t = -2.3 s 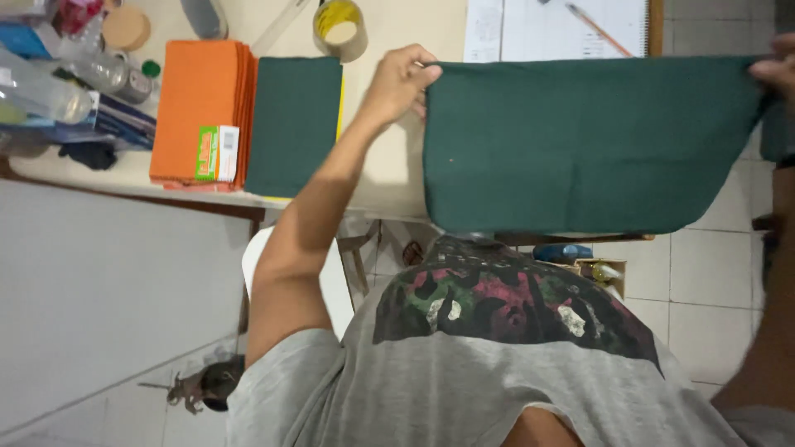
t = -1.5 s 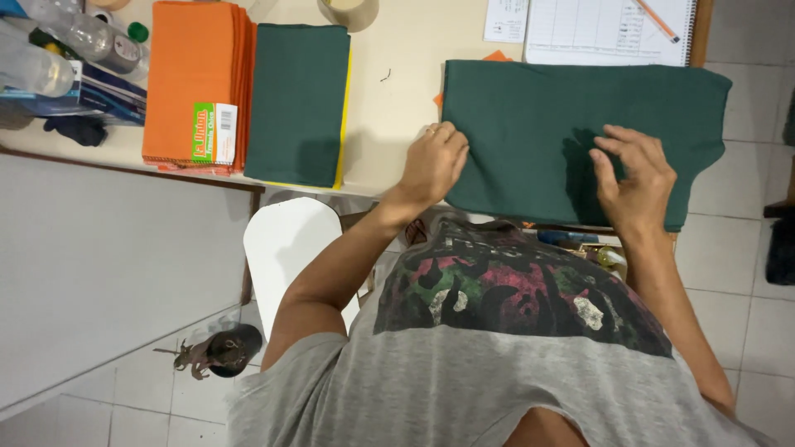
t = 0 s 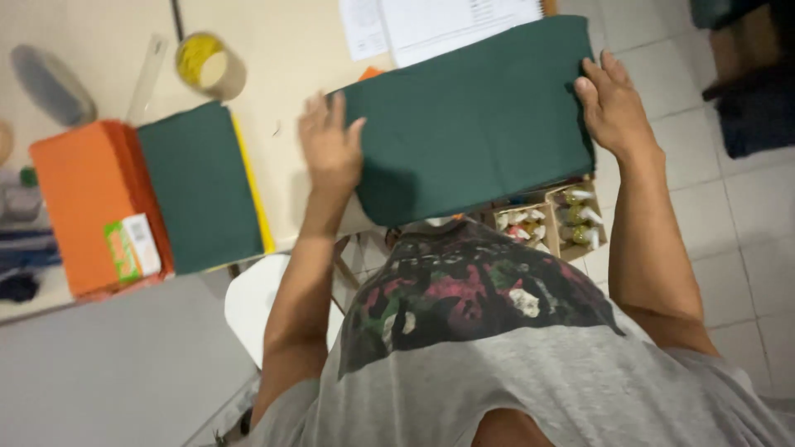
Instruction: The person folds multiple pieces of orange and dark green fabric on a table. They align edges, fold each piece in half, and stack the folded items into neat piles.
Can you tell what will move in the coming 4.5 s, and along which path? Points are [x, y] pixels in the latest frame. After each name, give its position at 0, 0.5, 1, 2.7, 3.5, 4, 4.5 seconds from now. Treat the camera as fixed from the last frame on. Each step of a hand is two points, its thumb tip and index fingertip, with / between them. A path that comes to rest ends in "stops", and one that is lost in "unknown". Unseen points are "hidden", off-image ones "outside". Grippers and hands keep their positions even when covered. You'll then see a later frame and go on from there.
dark green cloth: [466, 124] [467, 123] [498, 114] [556, 5] [539, 15] outside [540, 79]
left hand: [361, 120]/[339, 95] [405, 228]/[410, 213] [381, 183]/[376, 188] [197, 93]/[256, 29] [267, 39]/[248, 36] outside/[217, 13] [303, 111]/[297, 98]
right hand: [581, 84]/[588, 60] [596, 143]/[585, 139] [655, 116]/[664, 100] unknown

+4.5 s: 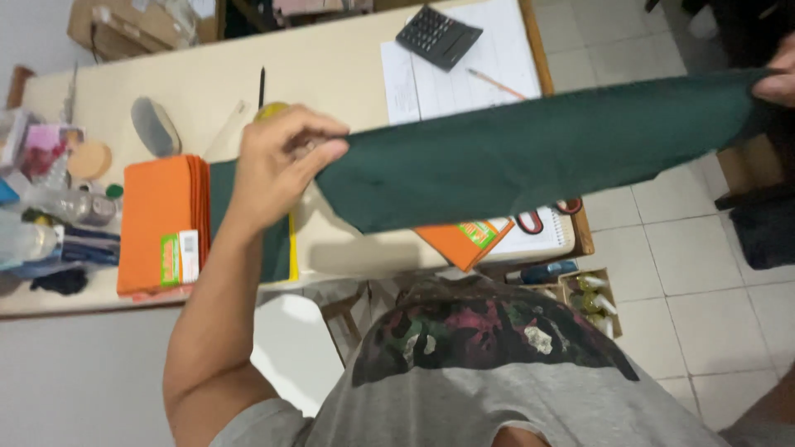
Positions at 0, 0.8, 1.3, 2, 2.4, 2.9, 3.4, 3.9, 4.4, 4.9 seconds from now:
dark green cloth: [534, 151] [484, 198] [477, 204] [485, 204] [480, 199] [496, 196] [497, 180] [472, 158] [457, 188] [513, 159]
left hand: [348, 145]/[345, 136] [387, 177]/[391, 168] [336, 166]/[335, 171] [284, 175]/[291, 167] [411, 279]/[419, 254] [385, 266]/[398, 253] [282, 188]/[285, 177] [451, 129]/[451, 109] [464, 131]/[472, 93] [465, 172]/[421, 179]
right hand: [741, 87]/[768, 103] [543, 171]/[551, 140] [542, 174]/[559, 147] [578, 165]/[591, 142] [597, 229]/[591, 223] [625, 212]/[633, 201] [735, 147]/[720, 159] [502, 134]/[529, 132] [499, 105]/[488, 90] [516, 61]/[536, 64]

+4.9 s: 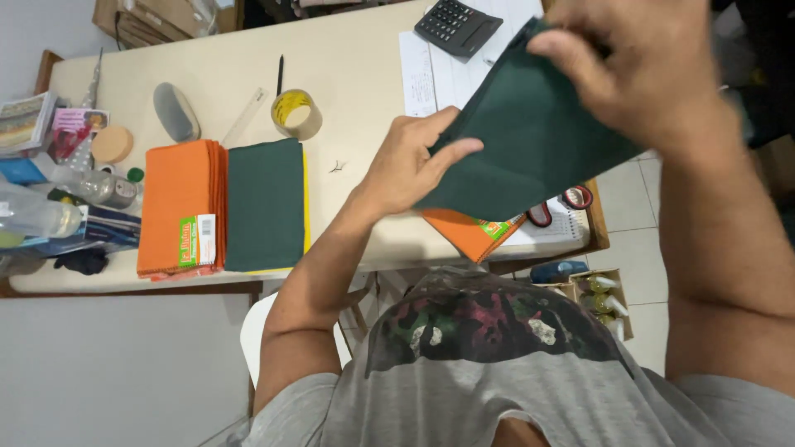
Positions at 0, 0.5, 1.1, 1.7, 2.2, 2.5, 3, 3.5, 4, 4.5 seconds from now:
dark green cloth: [528, 134] [445, 183] [472, 132] [475, 147] [463, 164] [523, 198] [464, 166] [498, 153] [530, 161] [511, 172]
left hand: [480, 143]/[437, 150] [398, 137]/[405, 143] [406, 140]/[401, 108] [406, 131]/[411, 110] [381, 142]/[384, 136] [412, 211]/[424, 194] [395, 152]/[405, 160] [419, 129]/[415, 118] [377, 145]/[376, 148] [512, 217]/[518, 186]
right hand: [534, 35]/[553, 38] [486, 163]/[483, 158] [527, 139]/[530, 100] [541, 134]/[558, 122] [554, 137]/[536, 133] [582, 153]/[563, 130] [516, 141]/[518, 131] [581, 112]/[576, 108] [672, 102]/[683, 94] [616, 192]/[629, 185]

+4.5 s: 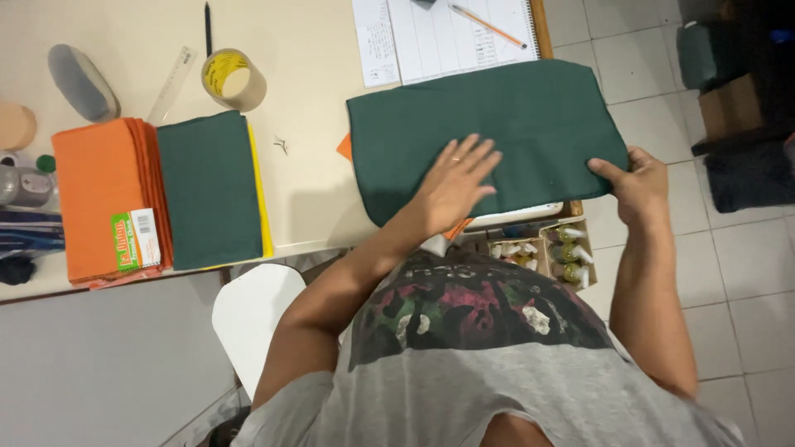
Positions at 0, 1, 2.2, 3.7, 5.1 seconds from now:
dark green cloth: [484, 139] [461, 142] [444, 147] [394, 153] [252, 176]
left hand: [487, 190]/[492, 157] [522, 67]/[517, 50] [475, 150]/[469, 138] [394, 178]/[401, 158] [223, 218]/[211, 200]
right hand: [593, 158]/[606, 149] [534, 178]/[565, 149] [520, 195]/[540, 188] [407, 171]/[404, 141] [242, 106]/[248, 73]

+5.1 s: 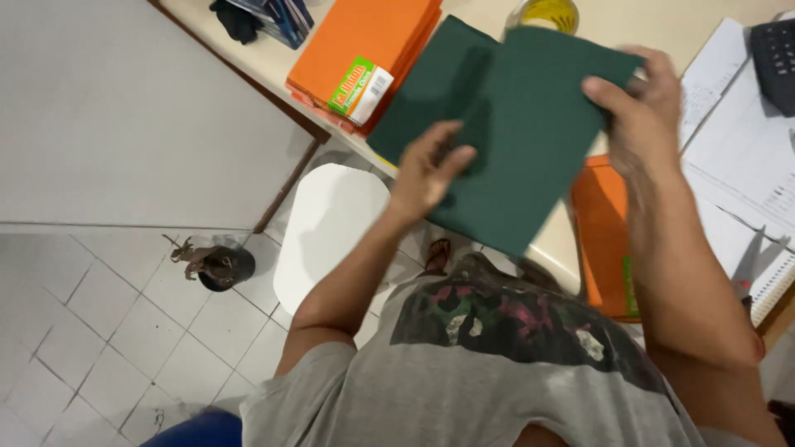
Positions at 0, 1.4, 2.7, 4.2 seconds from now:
dark green cloth: [528, 143] [445, 74] [440, 105] [423, 105]
left hand: [476, 156]/[472, 130] [394, 151]/[384, 131] [453, 143]/[427, 90] [310, 85]/[317, 104]
right hand: [591, 84]/[622, 60] [495, 6]/outside [425, 73]/[417, 36] outside

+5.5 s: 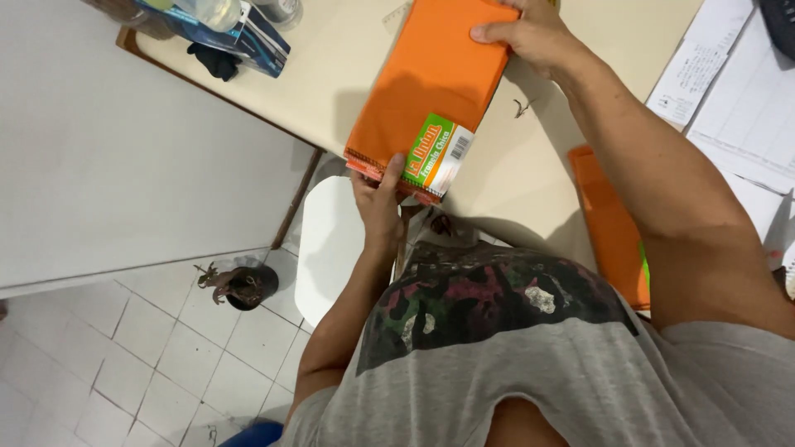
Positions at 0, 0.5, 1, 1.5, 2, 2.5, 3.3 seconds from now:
stack of folded orange cloths: [431, 93] [427, 95] [381, 89] [371, 107] [370, 99] [387, 94] [394, 89]
left hand: [399, 156]/[377, 155] [392, 164]/[362, 165] [325, 135]/[317, 122] [393, 79]/[367, 31] [417, 103]/[374, 47] [394, 120]/[349, 71] [529, 145]/[519, 121]
right hand: [473, 36]/[479, 8] [470, 50]/[468, 20] [427, 42]/[438, 19] [391, 38]/[378, 14] [383, 48]/[367, 21] [388, 52]/[378, 12] [696, 177]/[704, 160]

